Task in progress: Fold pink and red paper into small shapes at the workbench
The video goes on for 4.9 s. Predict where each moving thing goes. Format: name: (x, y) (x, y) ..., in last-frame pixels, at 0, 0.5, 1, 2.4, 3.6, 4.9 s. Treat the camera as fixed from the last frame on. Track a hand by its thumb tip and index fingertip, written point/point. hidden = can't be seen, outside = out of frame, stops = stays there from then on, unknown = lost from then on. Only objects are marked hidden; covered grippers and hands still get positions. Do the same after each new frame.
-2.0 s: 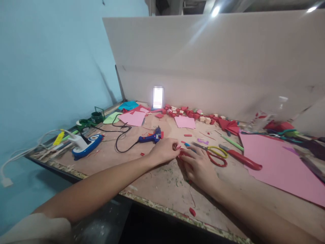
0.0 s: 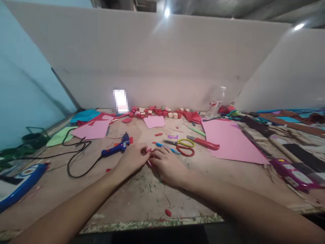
left hand: (149, 150)/(145, 156) (148, 150)/(147, 155) (148, 148)/(148, 153) (152, 150)/(150, 148) (152, 149)/(149, 149) (153, 148)/(152, 151)
right hand: (153, 163)/(150, 163) (155, 163)/(149, 166) (155, 159)/(148, 157) (153, 159)/(148, 158) (152, 162)/(148, 162) (157, 146)/(154, 146)

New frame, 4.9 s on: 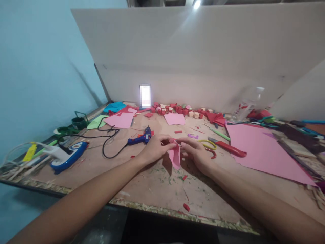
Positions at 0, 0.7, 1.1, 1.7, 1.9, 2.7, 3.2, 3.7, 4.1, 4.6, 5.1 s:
small folded pink paper: (175, 155) (182, 154) (181, 154) (184, 157) (184, 156) (182, 156) stops
left hand: (176, 145)/(174, 148) (181, 149)/(178, 146) (182, 147)/(178, 146) (182, 149)/(179, 149) (181, 150)/(179, 149) (177, 149)/(178, 150) stops
right hand: (180, 144)/(176, 143) (184, 146)/(180, 145) (183, 147)/(179, 145) (179, 147)/(179, 148) (180, 146)/(178, 147) (181, 145)/(180, 147) (181, 146)/(177, 145) (180, 149)/(178, 148) (178, 149)/(177, 150) (180, 150)/(177, 148) (181, 148)/(180, 145)

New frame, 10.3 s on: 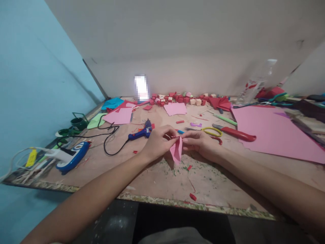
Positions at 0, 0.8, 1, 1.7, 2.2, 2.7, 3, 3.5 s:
small folded pink paper: (177, 149) (179, 152) (178, 152) (178, 153) (175, 132) (175, 138) (180, 133) (184, 128)
left hand: (178, 137)/(177, 139) (180, 140)/(183, 141) (178, 139)/(182, 141) (174, 142)/(180, 144) (178, 130)/(172, 136) (180, 136)/(178, 140) (183, 137)/(180, 143) (180, 130)/(176, 131)
right hand: (183, 141)/(181, 138) (182, 141)/(183, 139) (182, 140)/(182, 139) (180, 143)/(180, 141) (179, 144)/(177, 132) (180, 144)/(178, 133) (181, 144)/(180, 136) (186, 134)/(187, 133)

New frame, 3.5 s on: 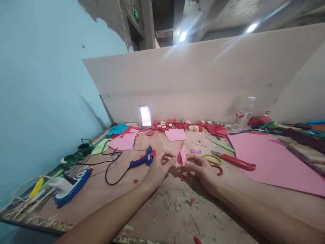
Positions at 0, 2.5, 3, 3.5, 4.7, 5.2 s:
small folded pink paper: (182, 155) (174, 149) (172, 151) (171, 146) (169, 151) (170, 152)
left hand: (178, 158)/(175, 159) (174, 157)/(172, 156) (172, 156)/(170, 156) (173, 153)/(167, 152) (168, 152)/(167, 153) (169, 155)/(167, 155)

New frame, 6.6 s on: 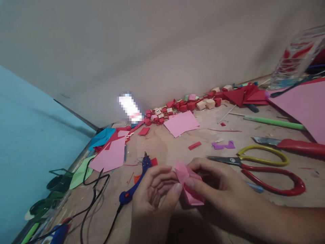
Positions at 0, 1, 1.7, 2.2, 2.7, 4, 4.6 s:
small folded pink paper: (188, 184) (187, 184) (184, 182) (179, 179) (183, 183) (182, 189) (183, 190)
left hand: (179, 182)/(170, 170) (180, 181)/(181, 177) (188, 186)/(174, 184) (179, 180)/(170, 180) (180, 185)/(173, 176) (179, 184)/(180, 183) (175, 182)/(176, 184)

